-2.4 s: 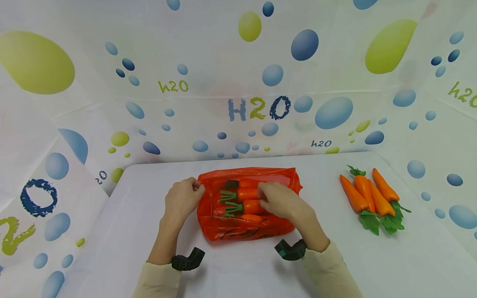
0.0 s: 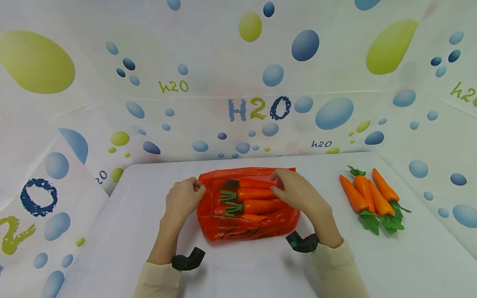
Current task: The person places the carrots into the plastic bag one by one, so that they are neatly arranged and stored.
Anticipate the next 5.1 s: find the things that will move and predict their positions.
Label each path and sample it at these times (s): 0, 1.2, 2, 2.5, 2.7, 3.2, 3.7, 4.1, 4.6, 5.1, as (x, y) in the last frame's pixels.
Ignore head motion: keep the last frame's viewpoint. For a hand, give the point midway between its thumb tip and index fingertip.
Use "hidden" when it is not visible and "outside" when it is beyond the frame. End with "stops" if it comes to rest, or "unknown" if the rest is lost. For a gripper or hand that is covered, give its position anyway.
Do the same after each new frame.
orange carrot with green leaves: (354, 195) (354, 195) (354, 195) (354, 195) (352, 194) (350, 194) (344, 194) (343, 194) (340, 190) (335, 182)
right hand: (266, 186) (318, 170) (334, 179) (336, 184) (336, 186) (337, 189) (338, 196) (338, 202) (336, 194) (330, 186)

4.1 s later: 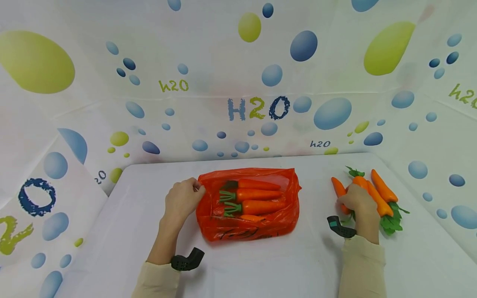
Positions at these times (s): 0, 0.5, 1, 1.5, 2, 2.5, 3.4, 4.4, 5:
orange carrot with green leaves: (341, 195) (339, 190) (334, 182) (330, 174) (327, 169) (324, 167) (317, 162) (309, 157) (301, 151)
right hand: (336, 202) (334, 194) (329, 186) (325, 178) (321, 174) (319, 172) (313, 168) (307, 164) (299, 158)

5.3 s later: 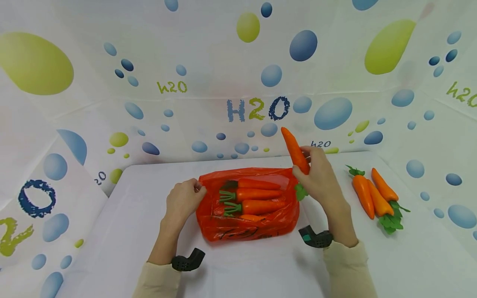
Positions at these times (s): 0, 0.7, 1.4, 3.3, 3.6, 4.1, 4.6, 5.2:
orange carrot with green leaves: (295, 151) (277, 156) (271, 167) (254, 198) (253, 206) (252, 208) (251, 211) (258, 212)
right hand: (293, 158) (274, 162) (269, 173) (256, 202) (258, 208) (257, 209) (257, 208) (260, 202)

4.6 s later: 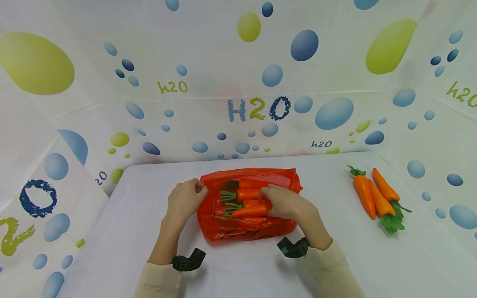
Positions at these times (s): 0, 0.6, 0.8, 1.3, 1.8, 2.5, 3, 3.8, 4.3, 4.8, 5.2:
right hand: (258, 208) (261, 202) (264, 199) (274, 191) (284, 179) (297, 172) (300, 172) (298, 173) (297, 174) unknown

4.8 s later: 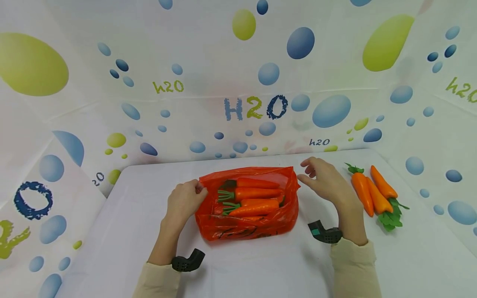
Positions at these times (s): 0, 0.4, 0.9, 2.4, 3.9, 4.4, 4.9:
orange carrot with green leaves: (362, 191) (362, 191) (362, 191) (362, 191) (353, 188) (343, 194) (336, 193)

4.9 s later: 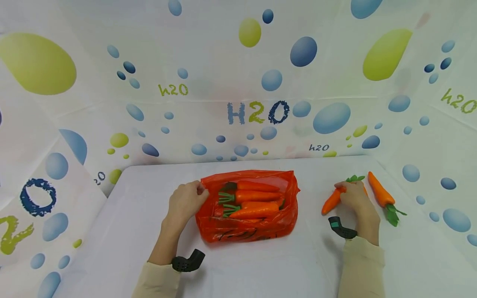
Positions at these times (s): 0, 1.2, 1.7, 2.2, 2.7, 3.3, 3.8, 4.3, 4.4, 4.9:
orange carrot with green leaves: (335, 198) (320, 192) (318, 179) (314, 172) (309, 167) (302, 164) (295, 163) (284, 163) (281, 162) (270, 163)
right hand: (334, 193) (323, 196) (319, 188) (314, 182) (310, 177) (303, 172) (298, 170) (288, 169) (285, 169) (274, 171)

